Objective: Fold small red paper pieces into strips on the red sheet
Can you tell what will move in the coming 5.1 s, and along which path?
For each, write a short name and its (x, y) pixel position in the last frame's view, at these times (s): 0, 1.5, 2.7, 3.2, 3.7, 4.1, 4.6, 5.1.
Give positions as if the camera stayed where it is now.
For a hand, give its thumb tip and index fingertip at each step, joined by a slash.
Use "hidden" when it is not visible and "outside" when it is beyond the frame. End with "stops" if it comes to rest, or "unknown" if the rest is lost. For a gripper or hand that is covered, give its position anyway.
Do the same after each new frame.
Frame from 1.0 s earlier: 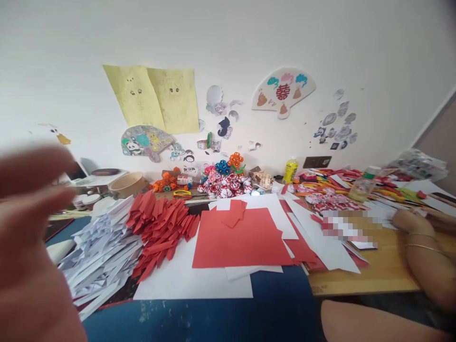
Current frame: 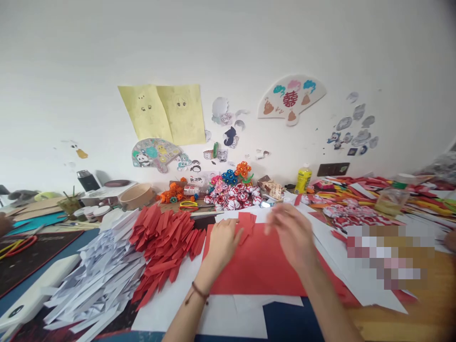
small creased red paper strip: (244, 224) (237, 221) (234, 223) (231, 232) (231, 234) (230, 236) (229, 238) (233, 240)
left hand: (240, 227)/(241, 223) (230, 219)/(233, 211) (235, 217)/(234, 215) (232, 216)/(232, 218) (231, 216)/(232, 218) (231, 216)/(232, 218) (231, 215)/(231, 219) (233, 217)/(232, 225)
right hand: (287, 227)/(278, 219) (237, 216)/(239, 221) (236, 214)/(238, 222) (234, 218)/(238, 228) (233, 220)/(236, 228) (233, 219)/(235, 226) (232, 220)/(233, 228) (234, 218)/(240, 230)

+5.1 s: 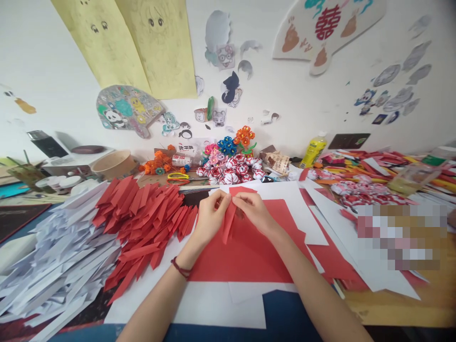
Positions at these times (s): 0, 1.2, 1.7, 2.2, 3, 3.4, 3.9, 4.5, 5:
small creased red paper strip: (229, 221) (257, 192) (236, 201) (244, 201) (229, 212) (232, 215) (233, 221) (235, 212) (235, 214)
left hand: (230, 195)/(229, 205) (231, 200)/(233, 213) (238, 204)/(234, 215) (238, 207)/(240, 215) (220, 199)/(221, 199) (223, 197)/(225, 199) stops
right hand: (232, 197)/(238, 212) (272, 177)/(268, 188) (245, 195)/(234, 195) (237, 199)/(238, 197) (227, 205)/(242, 212) (227, 204)/(243, 213) (228, 207)/(243, 215) (231, 203)/(240, 213) (230, 204)/(245, 213)

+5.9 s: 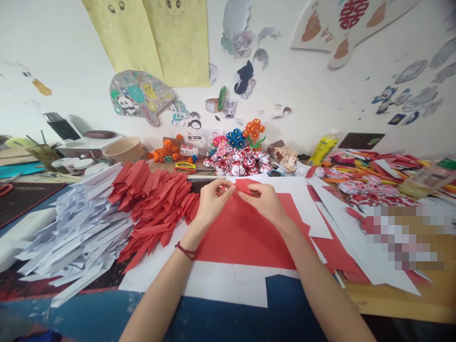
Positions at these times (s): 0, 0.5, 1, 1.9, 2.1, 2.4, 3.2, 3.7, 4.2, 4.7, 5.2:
small creased red paper strip: (242, 200) (240, 200) (242, 199) (241, 180) (245, 183) (236, 176) (239, 178) (240, 181) (236, 177) (246, 177) (243, 177)
left hand: (234, 187)/(234, 190) (231, 183)/(234, 189) (236, 188)/(234, 196) (230, 183)/(226, 187) (240, 195)/(234, 197) (244, 192)/(241, 191) (241, 193)/(236, 200) (240, 195)/(235, 201) (240, 193)/(237, 197) (235, 197)/(243, 194) (236, 192)/(237, 187)
right hand: (240, 192)/(261, 196) (241, 192)/(261, 197) (240, 191)/(261, 196) (250, 184)/(252, 179) (256, 179)/(259, 170) (242, 189)/(240, 189) (241, 193)/(240, 196) (245, 193)/(245, 198) (243, 190)/(239, 193) (248, 187)/(251, 196) (244, 190)/(243, 193)

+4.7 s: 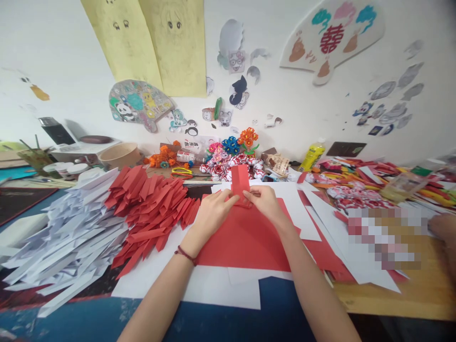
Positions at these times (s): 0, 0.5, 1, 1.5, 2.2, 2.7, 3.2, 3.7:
left hand: (230, 201)/(238, 198) (231, 196)/(232, 192) (233, 194)/(230, 197) (234, 194)/(231, 198) (229, 190)/(231, 198) (236, 195)/(235, 202) stops
right hand: (242, 191)/(245, 200) (238, 194)/(238, 198) stops

